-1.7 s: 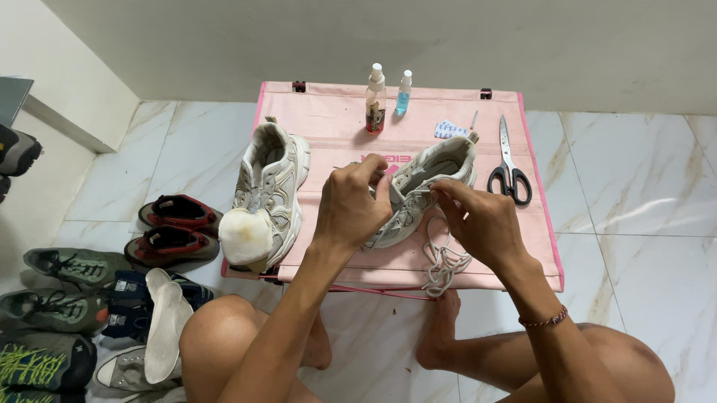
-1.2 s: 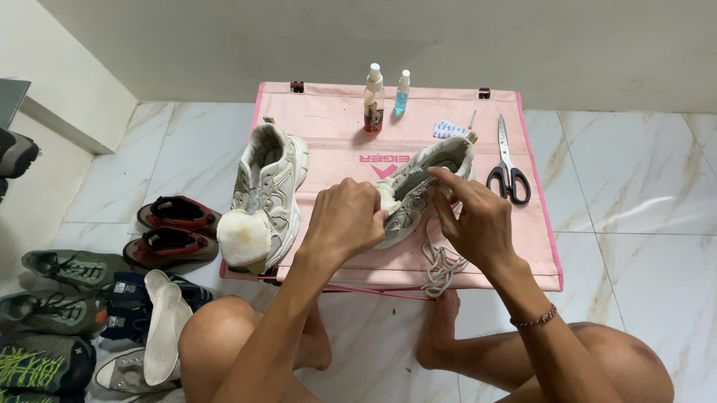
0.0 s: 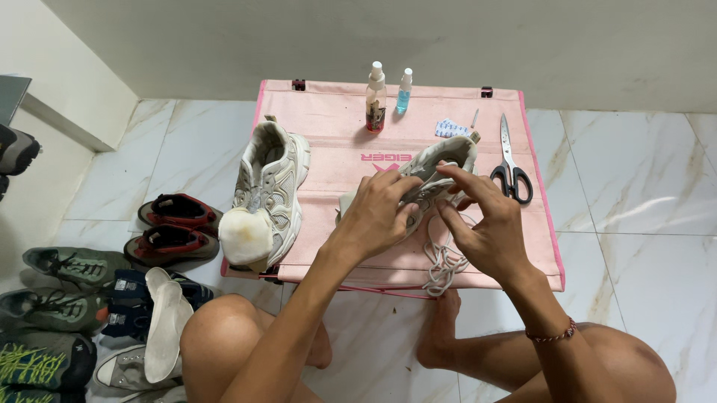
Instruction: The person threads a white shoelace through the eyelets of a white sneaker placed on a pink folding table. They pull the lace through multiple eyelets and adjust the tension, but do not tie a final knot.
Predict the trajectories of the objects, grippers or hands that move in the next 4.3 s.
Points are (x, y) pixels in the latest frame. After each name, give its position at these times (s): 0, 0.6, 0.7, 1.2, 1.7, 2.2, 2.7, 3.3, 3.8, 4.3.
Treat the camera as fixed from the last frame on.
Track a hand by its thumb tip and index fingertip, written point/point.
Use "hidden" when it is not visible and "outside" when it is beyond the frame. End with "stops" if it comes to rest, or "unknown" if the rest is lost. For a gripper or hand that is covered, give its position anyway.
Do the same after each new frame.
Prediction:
white shoelace: (440, 257) (475, 234) (475, 233) (452, 243) (441, 254) (442, 245) (447, 234) (452, 238) (446, 239) (435, 228)
left hand: (415, 208)/(422, 181) (406, 215)/(410, 190) (401, 222)/(406, 188) (399, 215)/(400, 189) (411, 213)/(423, 196) (405, 193)/(411, 178) (390, 162)/(373, 141) (456, 222)/(451, 216) (444, 202)/(433, 164) (426, 173)/(436, 172)
right hand: (440, 199)/(437, 166) (394, 226)/(402, 234) (396, 222)/(399, 234) (368, 286)/(376, 291) (438, 229)/(442, 215) (460, 229)/(454, 219) (496, 158)/(483, 179) (464, 214)/(449, 211) (460, 232)/(434, 213) (479, 204)/(476, 195)

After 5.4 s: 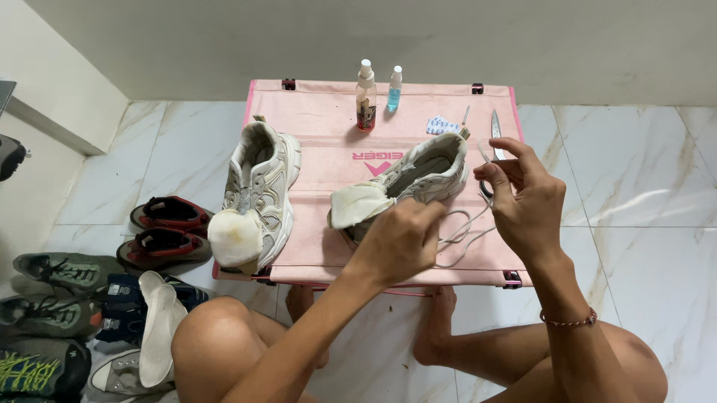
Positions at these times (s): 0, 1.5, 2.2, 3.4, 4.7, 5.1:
white sneaker: (406, 185) (420, 190) (405, 188) (415, 197) (412, 199) (410, 201)
white shoelace: (462, 229) (401, 251) (399, 249) (419, 255) (406, 246) (408, 242)
left hand: (431, 226)/(440, 222) (384, 208)/(365, 204) (376, 207)/(377, 203) (397, 244)/(397, 223) (364, 176)/(374, 179) (332, 168)/(335, 146)
right hand: (489, 164)/(491, 143) (415, 228)/(407, 222) (408, 228)/(406, 226) (409, 214)/(406, 212) (420, 195)/(417, 199) (432, 191)/(425, 181)

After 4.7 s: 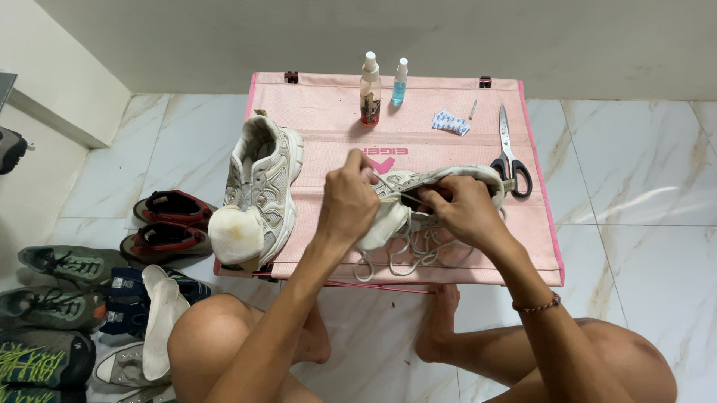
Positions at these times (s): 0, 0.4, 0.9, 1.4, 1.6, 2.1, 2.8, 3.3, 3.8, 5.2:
white sneaker: (417, 196) (415, 199) (418, 198) (415, 196) (420, 192) (418, 196) (422, 191) (415, 179) (419, 178) (423, 174)
white shoelace: (410, 244) (413, 240) (422, 235) (418, 238) (417, 232) (412, 223) (413, 222) (424, 233) (427, 247) (436, 245)
left hand: (368, 172)/(378, 175) (335, 164)/(338, 141) (389, 193)/(390, 197) (351, 175)/(363, 155) (384, 197)/(397, 187) (329, 162)/(325, 143) (382, 181)/(382, 184) (319, 183)/(313, 177) (388, 201)/(388, 190) (383, 218)/(374, 220)
right hand: (425, 191)/(423, 196) (438, 188)/(430, 177) (450, 194)/(438, 163) (432, 213)/(420, 188) (421, 214)/(417, 190) (435, 210)/(425, 196) (448, 203)/(442, 196) (446, 170)/(446, 166) (447, 166)/(448, 153) (434, 165)/(433, 172)

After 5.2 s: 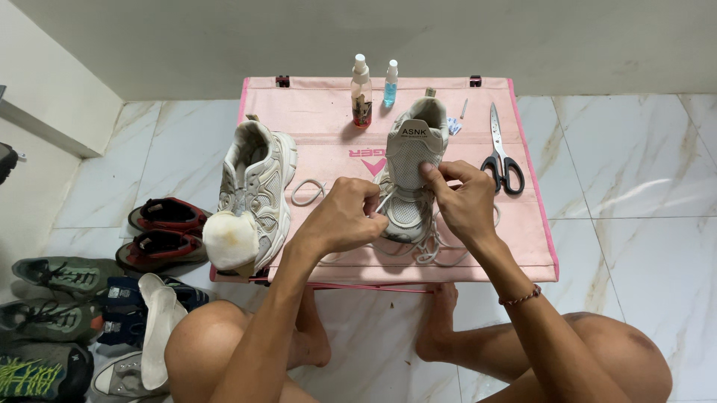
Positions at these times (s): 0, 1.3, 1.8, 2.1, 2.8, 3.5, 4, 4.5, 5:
white shoelace: (430, 244) (430, 248) (430, 248) (426, 246) (428, 243) (428, 241) (425, 241) (426, 219) (430, 227)
left hand: (377, 218)/(367, 221) (377, 195)/(382, 187) (398, 193)/(398, 194) (405, 164)/(395, 184) (402, 187)/(395, 200) (410, 188)/(405, 178) (423, 200)/(424, 175) (385, 198)/(400, 194) (321, 129)/(328, 158)
right hand: (426, 165)/(426, 171) (440, 194)/(441, 191) (437, 195)/(442, 199) (436, 191)/(440, 197) (433, 186)/(431, 205) (424, 202)/(414, 192) (416, 244)/(396, 216) (458, 174)/(437, 188) (503, 150)/(499, 185)

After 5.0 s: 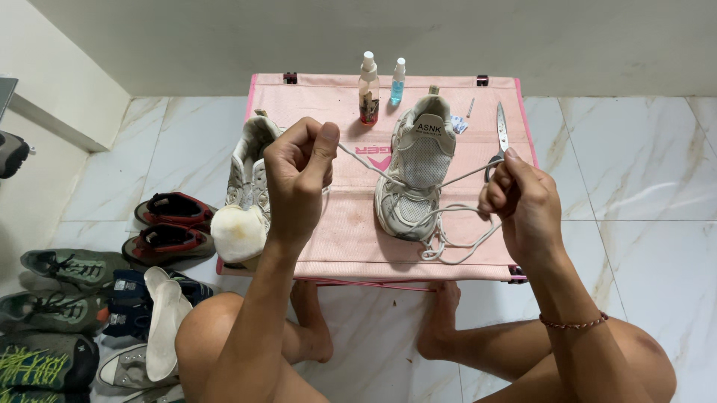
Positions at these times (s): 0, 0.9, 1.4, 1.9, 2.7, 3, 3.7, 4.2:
white shoelace: (437, 224) (442, 225) (446, 221) (436, 233) (435, 241) (429, 218) (438, 200) (440, 206)
left hand: (331, 125)/(337, 154) (428, 203)/(429, 192) (430, 203)/(429, 191) (416, 199)/(416, 214) (416, 211)/(424, 199) (427, 232)/(442, 219) (379, 170)/(378, 182) (361, 184)/(365, 191)
right hand: (511, 149)/(506, 183) (510, 156)/(490, 184) (602, 150)/(584, 184) (448, 195)/(446, 205) (448, 182)/(396, 206) (476, 170)/(438, 176) (502, 173)/(482, 177) (507, 160)/(484, 155)

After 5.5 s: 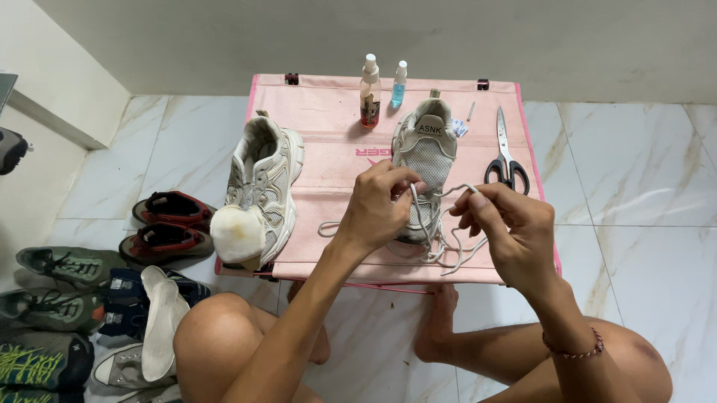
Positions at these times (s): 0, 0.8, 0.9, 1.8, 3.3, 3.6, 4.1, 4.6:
white shoelace: (439, 224) (434, 219) (427, 211) (412, 211) (430, 233) (431, 238) (433, 237) (417, 230)
left hand: (418, 186)/(419, 186) (427, 186)/(442, 162) (410, 166)/(422, 152) (351, 144)/(347, 131) (404, 190)/(395, 196) (421, 191)/(424, 205) (427, 192)/(434, 191) (399, 169)/(409, 179)
right hand: (473, 194)/(457, 208) (425, 226)/(406, 229) (432, 219)/(417, 234) (431, 219)/(416, 234) (434, 194)/(433, 205) (423, 198)/(409, 205) (431, 208)/(412, 198) (419, 224)/(404, 193)

